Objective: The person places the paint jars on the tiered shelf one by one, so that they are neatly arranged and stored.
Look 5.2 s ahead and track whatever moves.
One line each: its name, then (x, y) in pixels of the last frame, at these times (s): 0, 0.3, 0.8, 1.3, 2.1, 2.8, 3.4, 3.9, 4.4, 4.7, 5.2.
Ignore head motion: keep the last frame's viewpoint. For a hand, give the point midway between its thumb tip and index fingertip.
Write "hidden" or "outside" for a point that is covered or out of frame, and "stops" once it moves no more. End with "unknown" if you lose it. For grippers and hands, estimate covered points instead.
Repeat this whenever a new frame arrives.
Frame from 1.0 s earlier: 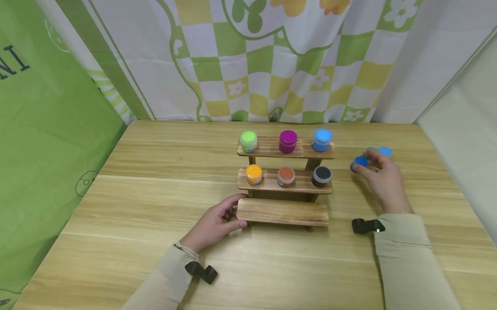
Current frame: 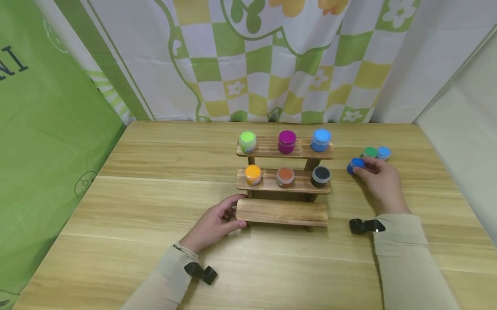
dark blue paint jar: (356, 165) (357, 164) (360, 154) (359, 151) (326, 173) (283, 190) (260, 200) (253, 206) (252, 208) (252, 207) (252, 211)
right hand: (358, 161) (360, 160) (363, 154) (362, 151) (331, 174) (286, 191) (263, 201) (256, 206) (255, 207) (256, 206) (262, 204)

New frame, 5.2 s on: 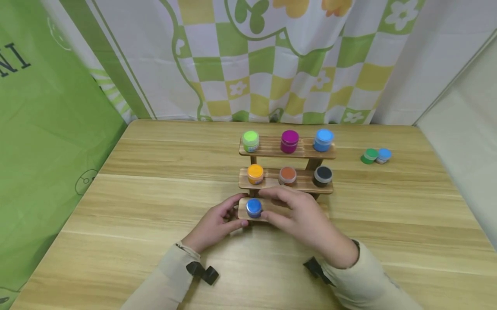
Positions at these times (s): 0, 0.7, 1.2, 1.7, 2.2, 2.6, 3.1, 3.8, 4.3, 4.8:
small light blue paint jar: (384, 156) (384, 156) (384, 156) (384, 156) (384, 156) (384, 156) (384, 156) (388, 159) (388, 161) (386, 171)
right hand: (264, 204) (296, 186) (331, 167) (352, 155) (372, 147) (376, 149) (390, 158) (392, 156) (388, 157) (388, 167)

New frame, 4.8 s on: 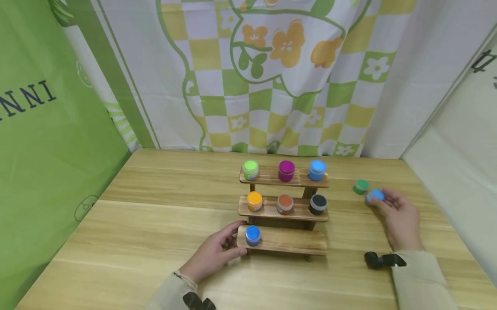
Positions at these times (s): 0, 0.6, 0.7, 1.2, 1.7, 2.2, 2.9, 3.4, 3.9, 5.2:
small light blue paint jar: (375, 196) (368, 213) (367, 217) (363, 226) (337, 234) (319, 239) (298, 237) (284, 235) stops
right hand: (378, 193) (372, 209) (372, 212) (366, 223) (343, 233) (324, 236) (302, 238) (287, 236) (299, 237) (370, 188)

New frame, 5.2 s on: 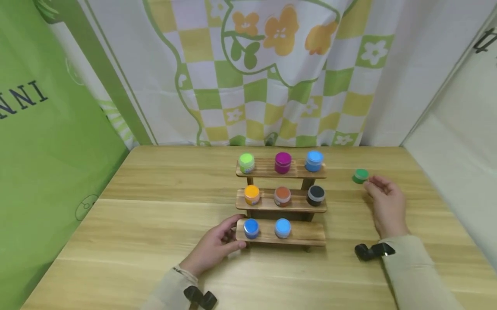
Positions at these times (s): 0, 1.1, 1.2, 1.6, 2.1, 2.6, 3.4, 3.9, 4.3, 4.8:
dark green paint jar: (360, 176) (364, 180) (364, 182) (364, 190) (359, 204) (350, 216) (325, 227) (318, 228) stops
right hand: (369, 179) (367, 175) (368, 177) (369, 185) (363, 198) (354, 212) (331, 225) (322, 227) stops

